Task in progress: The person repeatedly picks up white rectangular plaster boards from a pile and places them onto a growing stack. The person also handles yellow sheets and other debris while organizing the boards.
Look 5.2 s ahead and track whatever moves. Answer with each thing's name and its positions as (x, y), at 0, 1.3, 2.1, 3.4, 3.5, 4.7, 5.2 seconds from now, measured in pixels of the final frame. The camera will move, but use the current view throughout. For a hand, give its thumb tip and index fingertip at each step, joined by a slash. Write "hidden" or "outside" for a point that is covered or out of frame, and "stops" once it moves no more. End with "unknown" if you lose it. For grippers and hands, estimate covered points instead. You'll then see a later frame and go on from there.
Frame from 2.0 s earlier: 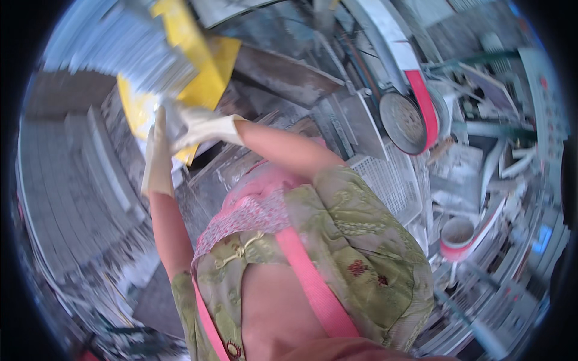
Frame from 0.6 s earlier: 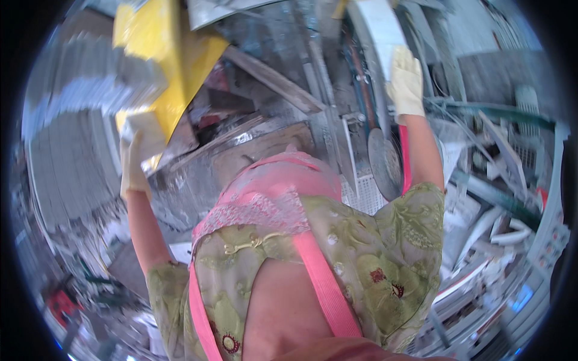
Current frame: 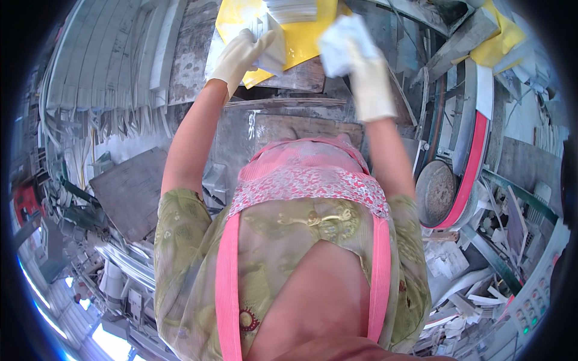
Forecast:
small bunch of white tiles: hidden (476, 78) (470, 134) (337, 39) (329, 37) hidden hidden
left hand: (273, 37)/(258, 47) (260, 37)/(231, 37) (272, 32)/(248, 31) (277, 39)/(258, 42) (280, 38)/(259, 42) (256, 20)/(244, 40) (280, 23)/(255, 37)
right hand: (350, 43)/(343, 35) (470, 70)/(486, 70) (458, 155)/(477, 139) (352, 40)/(349, 41) (326, 31)/(325, 36) (270, 67)/(282, 67) (270, 70)/(284, 62)

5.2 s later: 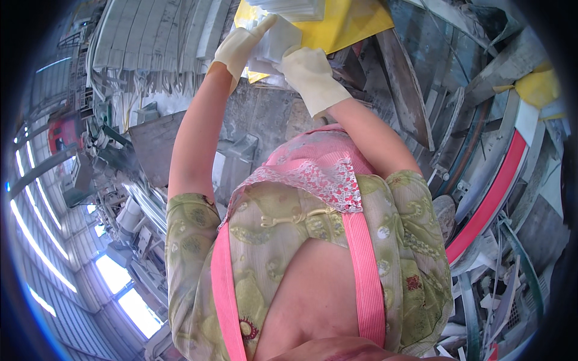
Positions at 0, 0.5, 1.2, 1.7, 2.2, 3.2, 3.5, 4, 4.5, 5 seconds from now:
stack of white square tiles: (275, 43) (276, 41) (274, 39) (275, 45) (278, 44) (273, 47) (277, 45) (280, 47) (235, 53) (190, 90)
left hand: (276, 25)/(263, 34) (280, 48)/(253, 38) (279, 45)/(263, 30) (277, 56)/(233, 34) (291, 57)/(250, 48) (280, 59)/(237, 22) (289, 66)/(253, 26) (287, 61)/(272, 42) (239, 65)/(236, 51) (184, 91)/(191, 87)
right hand: (276, 67)/(294, 59) (276, 69)/(293, 60) (288, 54)/(303, 52) (290, 28)/(289, 20) (283, 26)/(280, 21) (274, 28)/(272, 13) (275, 30)/(274, 14) (283, 33)/(283, 16) (225, 38)/(230, 17) (209, 72)/(213, 66)

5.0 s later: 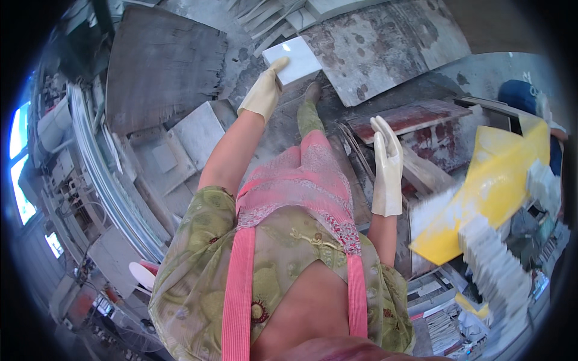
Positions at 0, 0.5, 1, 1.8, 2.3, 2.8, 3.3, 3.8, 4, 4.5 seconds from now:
stack of white square tiles: (292, 63) (300, 26) (303, 24) (301, 22) (303, 25) (292, 18) (303, 24) (311, 19) stops
left hand: (286, 59)/(290, 55) (293, 24)/(297, 24) (300, 23)/(303, 24) (297, 19)/(299, 27) (293, 12)/(292, 25) (283, 9)/(283, 19) (284, 25)/(285, 28) (292, 26)/(289, 19) (294, 25)/(290, 17) (291, 21)/(292, 16)
right hand: (376, 135)/(379, 120) (343, 104)/(342, 106) (328, 102)/(327, 103) (312, 19)/(316, 25) (324, 23)/(320, 28) (306, 42)/(311, 47) (315, 18)/(316, 27) (321, 14)/(323, 21) (308, 17)/(313, 21) (310, 18)/(315, 21)

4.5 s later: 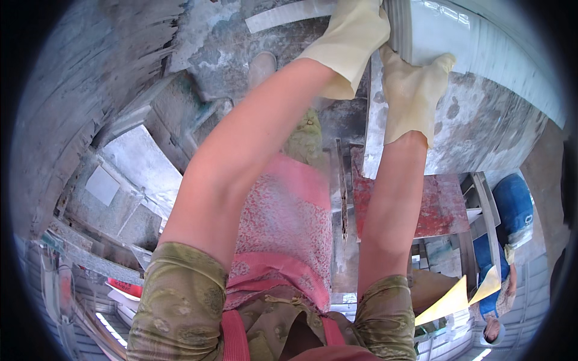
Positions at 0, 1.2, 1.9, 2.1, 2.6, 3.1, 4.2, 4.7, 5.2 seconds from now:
stack of white square tiles: (433, 34) (425, 40) (383, 8) outside (381, 8) outside (489, 320) hidden hidden
left hand: outside (379, 19)/(370, 11) (397, 19)/(387, 14) (395, 5)/(382, 13) (406, 5)/(390, 12) outside (335, 343)/(349, 300) (326, 327)/(321, 313) (310, 334)/(305, 329)
right hand: (432, 42)/(425, 34) (438, 120)/(421, 97) (415, 124)/(420, 100) (404, 125)/(420, 105) (443, 49)/(438, 54) (436, 36)/(427, 49) (331, 307)/(326, 291) (317, 315)/(308, 306) (289, 289)/(287, 283)

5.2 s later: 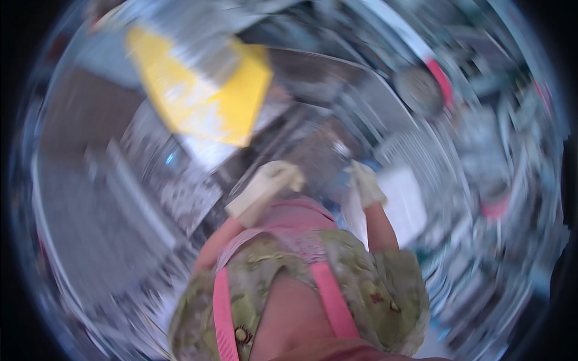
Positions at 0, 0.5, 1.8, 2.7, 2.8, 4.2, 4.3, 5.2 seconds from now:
small stack of white square tiles: hidden (381, 44) (434, 13) (243, 92) (238, 99) (210, 137) (215, 136) (228, 113)
small bunch of white tiles: hidden hidden hidden hidden hidden (366, 4) (365, 5) (231, 93)
left hand: (295, 169)/(298, 179) (306, 105)/(312, 125) (358, 55)/(362, 62) (239, 90)/(237, 98) (229, 91)/(230, 101) (215, 113)/(206, 125) (218, 111)/(210, 120) (217, 97)/(226, 113)
right hand: (354, 162)/(347, 170) (390, 109)/(388, 113) (412, 57)/(407, 37) (248, 97)/(247, 96) (242, 108)/(240, 105) (376, 22)/(368, 3) (377, 24)/(367, 5) (227, 116)/(232, 103)

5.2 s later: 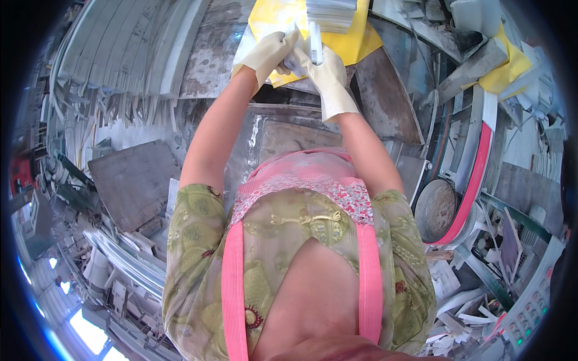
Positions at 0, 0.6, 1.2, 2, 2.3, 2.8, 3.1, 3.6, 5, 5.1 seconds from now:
small stack of white square tiles: (294, 52) (298, 54) (286, 49) (287, 52) (283, 52) (284, 50) (271, 50) (286, 48) (291, 53) (292, 54)
small bunch of white tiles: hidden hidden hidden (488, 126) (488, 126) (480, 125) (482, 127) (488, 114) (486, 105) (486, 102)
left hand: (299, 33)/(293, 51) (316, 27)/(296, 44) (290, 58)/(273, 30) (281, 36)/(262, 38) (287, 33)/(274, 37) (289, 35)/(274, 35) (275, 35)/(261, 35) (290, 37)/(274, 30) (297, 38)/(269, 33) (298, 38)/(268, 34)
right hand: (291, 53)/(308, 50) (299, 72)/(313, 57) (288, 75)/(305, 52) (296, 72)/(303, 58) (353, 74)/(358, 62) (475, 133)/(490, 127) (480, 141)/(490, 129) (484, 131)/(485, 133) (477, 104)/(487, 99) (477, 102)/(486, 98)

